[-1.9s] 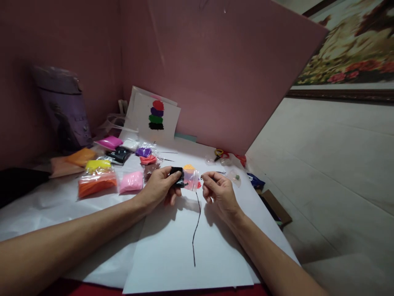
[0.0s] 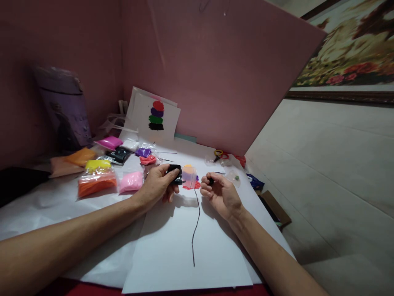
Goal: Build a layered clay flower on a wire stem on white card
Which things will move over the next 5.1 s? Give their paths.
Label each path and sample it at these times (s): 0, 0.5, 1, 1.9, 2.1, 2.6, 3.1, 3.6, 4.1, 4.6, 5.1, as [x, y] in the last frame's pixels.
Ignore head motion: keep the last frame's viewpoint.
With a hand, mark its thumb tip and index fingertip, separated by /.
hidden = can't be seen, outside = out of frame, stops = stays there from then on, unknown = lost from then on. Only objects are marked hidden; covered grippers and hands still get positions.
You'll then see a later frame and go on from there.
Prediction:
small lump of black clay: [211, 181] [211, 181] [206, 180] [206, 176] [206, 176] [210, 175] [213, 175] [211, 174] [206, 177] [199, 185] [203, 192]
right hand: [210, 175]/[213, 178] [210, 175]/[211, 178] [207, 184]/[205, 174] [206, 172]/[204, 173] [208, 171]/[205, 181] [212, 170]/[212, 180] [213, 169]/[209, 174] [212, 171]/[210, 178] [208, 172]/[207, 178] [201, 180]/[199, 182] [201, 172]/[197, 184]

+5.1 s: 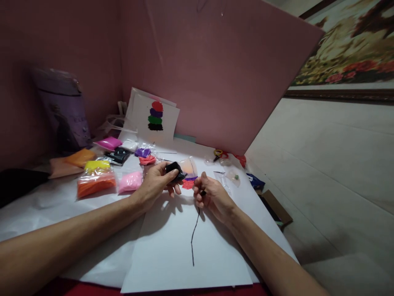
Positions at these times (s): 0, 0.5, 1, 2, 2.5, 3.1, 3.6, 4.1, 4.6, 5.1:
clear bag of black clay: [177, 172] [180, 191] [177, 198] [179, 203] [182, 202] [166, 164] [148, 163] [130, 162] stops
small lump of black clay: [203, 192] hidden hidden hidden hidden hidden [201, 181] [189, 186] [183, 177] [184, 181]
left hand: [183, 169]/[177, 170] [191, 182]/[191, 181] [188, 181]/[187, 185] [189, 189]/[188, 190] [190, 184]/[189, 186] [168, 147]/[164, 153] [151, 143]/[147, 132] [187, 183]/[190, 186] [187, 172]/[185, 180] [191, 173]/[190, 184]
right hand: [200, 172]/[196, 184] [191, 184]/[193, 191] [190, 186]/[192, 192] [191, 188]/[194, 195] [192, 186]/[198, 195] [197, 180]/[201, 178] [212, 164]/[194, 173] [219, 166]/[183, 174] [216, 164]/[195, 182] [205, 177]/[190, 179]

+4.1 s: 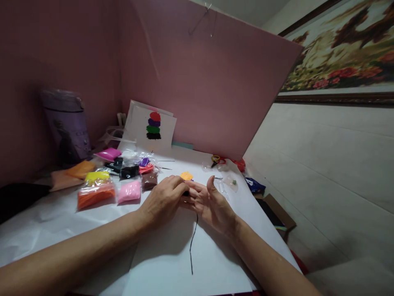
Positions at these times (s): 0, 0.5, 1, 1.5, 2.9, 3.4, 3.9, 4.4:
small lump of black clay: [186, 193] [180, 185] [181, 189] [189, 192] hidden [184, 189] [187, 193] [186, 196]
left hand: [184, 191]/[188, 193] [184, 180]/[182, 188] [187, 181]/[187, 192] [190, 193]/[193, 192] [180, 185]/[179, 189] [188, 190]/[190, 188] [190, 192]/[190, 191] [191, 193]/[190, 196]
right hand: [213, 173]/[180, 182] [211, 171]/[192, 189] [200, 184]/[187, 186] [191, 187]/[192, 195] [188, 193]/[185, 189] [191, 188]/[189, 190] [191, 190]/[189, 191] [189, 193]/[187, 193]

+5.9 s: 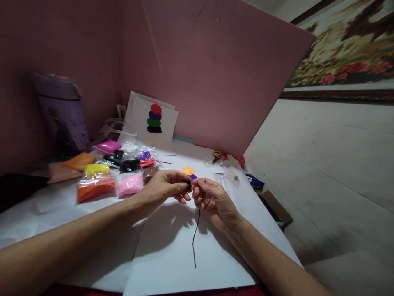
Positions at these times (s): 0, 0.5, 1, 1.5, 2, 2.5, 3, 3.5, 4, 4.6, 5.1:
left hand: [193, 185]/[194, 182] [195, 186]/[194, 191] [191, 185]/[187, 190] [191, 187]/[192, 182] [194, 189]/[192, 184] [192, 186]/[192, 183] [191, 181]/[190, 182] [192, 179]/[189, 184] [194, 188]/[192, 188] [196, 190]/[190, 189] [196, 190]/[188, 190]
right hand: [199, 179]/[194, 184] [195, 180]/[191, 185] [192, 184]/[187, 186] [195, 182]/[198, 182] [191, 186]/[195, 186] [193, 182]/[193, 184] [202, 181]/[203, 192] [196, 184]/[200, 193] [193, 183]/[197, 191] [190, 185]/[194, 192] [190, 186]/[193, 193]

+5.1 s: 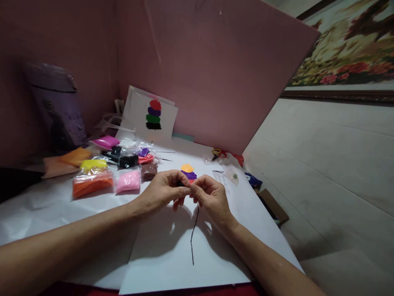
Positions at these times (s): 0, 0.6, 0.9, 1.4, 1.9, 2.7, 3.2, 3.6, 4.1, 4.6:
left hand: [195, 187]/[187, 187] [197, 188]/[185, 192] [192, 182]/[184, 187] [189, 182]/[193, 184] [191, 178]/[185, 184] [185, 179]/[190, 180] [182, 166]/[180, 179] [186, 171]/[182, 184] [184, 175]/[184, 183] [185, 176]/[182, 183]
right hand: [189, 183]/[192, 191] [187, 187]/[191, 191] [189, 184]/[190, 190] [191, 180]/[193, 185] [192, 180]/[194, 186] [201, 173]/[201, 178] [208, 169]/[208, 178] [228, 160]/[225, 166] [220, 163]/[220, 171] [212, 173]/[216, 174]

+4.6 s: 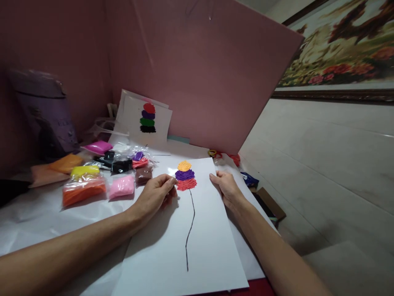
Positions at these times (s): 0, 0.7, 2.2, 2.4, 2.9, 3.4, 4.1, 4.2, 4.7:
white card with clay flower: [184, 220] [186, 212] stops
left hand: [180, 178]/[177, 186] [174, 174]/[172, 177] [179, 174]/[175, 185] [179, 179]/[179, 177] [179, 175]/[177, 184] [179, 173]/[176, 186] [181, 179]/[179, 179] [183, 186]/[178, 179] [182, 185]/[179, 178]

